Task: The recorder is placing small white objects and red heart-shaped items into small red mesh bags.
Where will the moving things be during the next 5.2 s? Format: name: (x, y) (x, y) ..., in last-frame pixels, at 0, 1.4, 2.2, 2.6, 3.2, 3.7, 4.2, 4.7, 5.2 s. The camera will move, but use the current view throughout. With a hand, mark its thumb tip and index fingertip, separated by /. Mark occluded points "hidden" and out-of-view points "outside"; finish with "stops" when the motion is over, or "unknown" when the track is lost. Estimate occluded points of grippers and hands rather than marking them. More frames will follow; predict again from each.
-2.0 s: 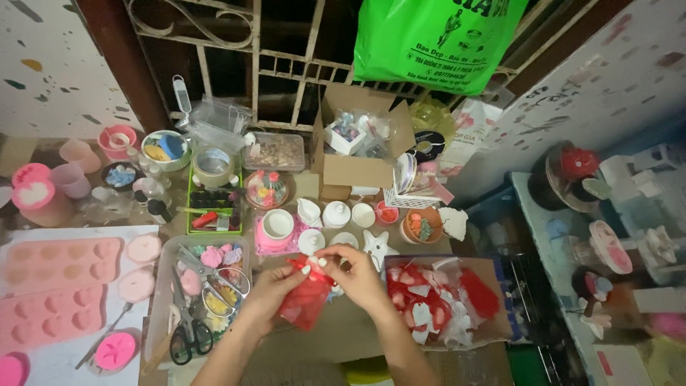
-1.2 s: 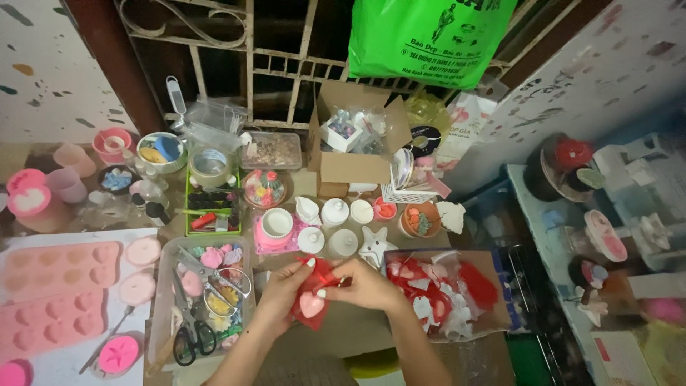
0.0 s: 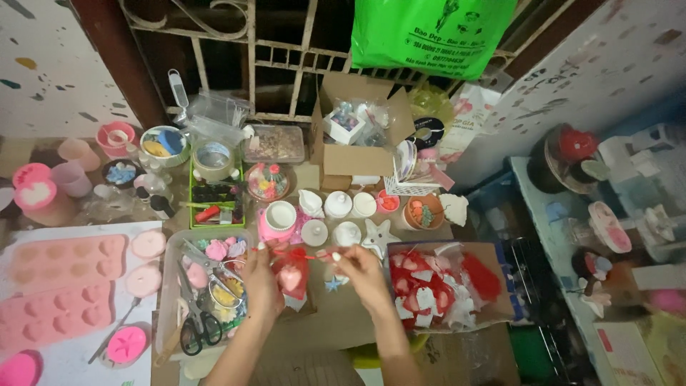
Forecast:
red mesh drawstring bag: (292, 274) (309, 267) (312, 288) (315, 280) (299, 276) (296, 271) (302, 268) stops
small white heart: (289, 279) hidden (312, 292) (312, 284) (297, 280) (294, 275) (298, 273) stops
left hand: (263, 248)/(274, 243) (319, 276)/(307, 251) (312, 269)/(318, 269) (319, 263)/(320, 251) (300, 251)/(306, 249) (291, 247)/(294, 247) (292, 246)/(296, 244) (288, 243)/(297, 239) (293, 248)/(297, 246)
right hand: (337, 256)/(341, 263) (298, 226)/(295, 222) (309, 273)/(303, 271) (333, 249)/(324, 249) (338, 263)/(335, 252) (334, 269)/(336, 269) (333, 248)/(322, 244) (309, 250)/(306, 241) (307, 251)/(307, 245)

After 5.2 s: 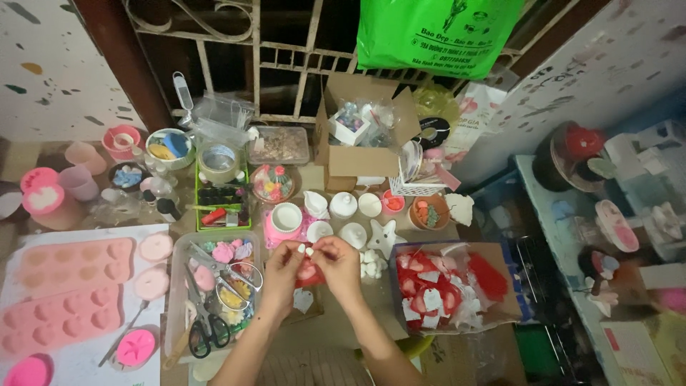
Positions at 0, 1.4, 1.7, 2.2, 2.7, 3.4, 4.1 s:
red mesh drawstring bag: (309, 270) (303, 263) (301, 261) (304, 265) (318, 267) (321, 270) (317, 289)
left hand: (301, 251)/(305, 248) (289, 239)/(297, 242) (283, 241)/(290, 242) (277, 241)/(282, 245) (282, 241)/(293, 243) (325, 264)/(323, 259) (324, 263)/(327, 264)
right hand: (314, 253)/(315, 247) (316, 258)/(316, 250) (329, 258)/(331, 254) (347, 255)/(346, 254) (358, 252)/(359, 248) (364, 255)/(361, 252) (330, 252)/(327, 248)

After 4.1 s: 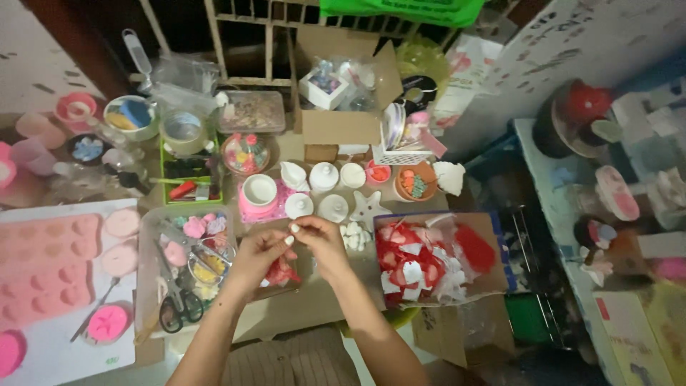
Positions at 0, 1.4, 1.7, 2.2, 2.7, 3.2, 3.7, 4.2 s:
red mesh drawstring bag: (281, 269) (181, 295) (189, 293) (197, 289) (204, 292) (207, 290) (195, 298) (194, 288)
small white heart: hidden (183, 302) (190, 300) (199, 296) (205, 299) (206, 297) (194, 304) (194, 294)
white paper tag: hidden hidden hidden (286, 247) (282, 243) (284, 276) hidden hidden
left hand: (288, 242)/(293, 243) (177, 250)/(185, 250) (185, 250)/(192, 251) (196, 248)/(205, 243) (205, 248)/(213, 245) (210, 245)/(215, 245) (195, 252)/(204, 250) (193, 246)/(201, 246)
right hand: (296, 230)/(294, 226) (268, 268)/(271, 252) (285, 253)/(287, 238) (284, 252)/(285, 244) (288, 247)/(287, 245) (291, 271)/(287, 264) (272, 269)/(277, 263) (283, 263)/(284, 259)

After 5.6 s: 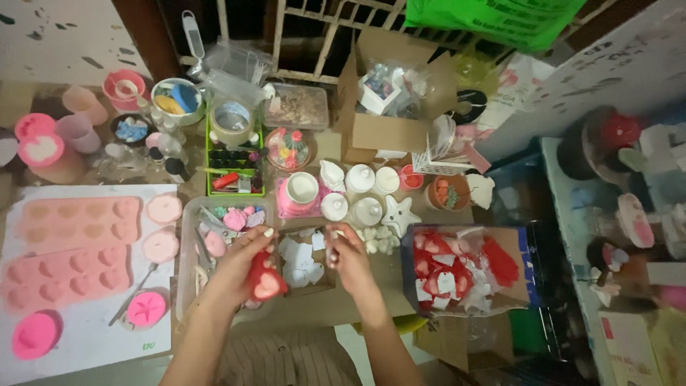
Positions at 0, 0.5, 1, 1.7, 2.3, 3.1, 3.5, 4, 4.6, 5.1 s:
red mesh drawstring bag: (266, 279) (293, 286) (305, 298) (306, 298) (319, 295) (383, 273) (411, 279) (421, 283) (406, 281) (416, 288)
small white heart: (266, 285) (291, 292) (303, 303) (304, 302) (317, 301) (378, 283) hidden hidden hidden hidden
white paper tag: (330, 244) (347, 256) (346, 268) (344, 270) (351, 261) (393, 264) (422, 278) (433, 291) (426, 287) (421, 284)
left hand: (267, 234)/(273, 232) (301, 241)/(305, 240) (325, 258)/(325, 260) (329, 261)/(332, 263) (334, 248)/(341, 248) (375, 249)/(385, 247) (409, 266)/(410, 256) (425, 278)/(415, 271) (413, 275)/(407, 267) (410, 270)/(399, 258)
right hand: (332, 239)/(327, 229) (360, 242)/(328, 241) (344, 266)/(349, 239) (341, 267)/(342, 252) (355, 248)/(359, 244) (408, 246)/(408, 243) (460, 264)/(456, 262) (439, 260)/(436, 256) (418, 271)/(415, 261) (428, 258)/(419, 250)

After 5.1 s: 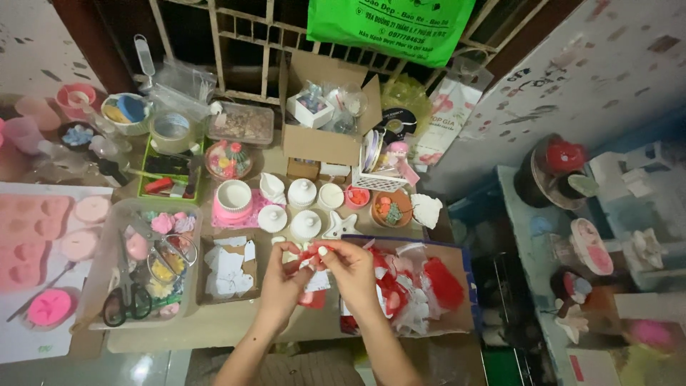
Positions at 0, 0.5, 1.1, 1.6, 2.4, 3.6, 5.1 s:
red mesh drawstring bag: (312, 284) (310, 285) (302, 273) (284, 259) (308, 269) (319, 269) (431, 300)
small white heart: hidden hidden hidden hidden (304, 276) (314, 276) (425, 305)
white paper tag: (317, 280) (316, 279) (309, 267) (289, 258) (325, 275) (335, 269) (441, 290)
left hand: (311, 267)/(299, 254) (306, 260)/(311, 247) (300, 249)/(304, 250) (284, 237)/(291, 240) (308, 244)/(314, 247) (306, 237)/(311, 238) (296, 265)/(298, 257)
right hand: (322, 251)/(314, 244) (316, 254)/(317, 251) (315, 241)/(315, 235) (295, 249)/(292, 229) (325, 262)/(321, 253) (352, 265)/(355, 261) (434, 301)/(446, 295)

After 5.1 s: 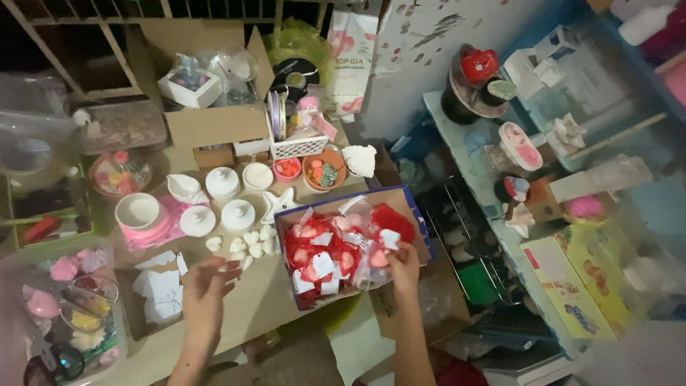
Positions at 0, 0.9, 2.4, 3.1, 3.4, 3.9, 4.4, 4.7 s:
red mesh drawstring bag: hidden (383, 218) (158, 308) (211, 308) (227, 305) (234, 291) (228, 289) (234, 283)
small white heart: hidden hidden (230, 260) (206, 265) (233, 295) (233, 288) (226, 291) (230, 285)
left hand: (221, 273)/(221, 263) (213, 286)/(217, 278) (157, 317)/(152, 307) (214, 300)/(218, 289) (217, 287)/(231, 280) (194, 281)/(218, 275) (189, 278)/(211, 265) (202, 277)/(209, 259)
right hand: (385, 253)/(395, 242) (384, 228)/(390, 225) (230, 267)/(235, 256) (216, 278)/(213, 269) (228, 270)/(220, 274) (254, 264)/(251, 262) (248, 273)/(255, 262) (253, 271)/(253, 264)

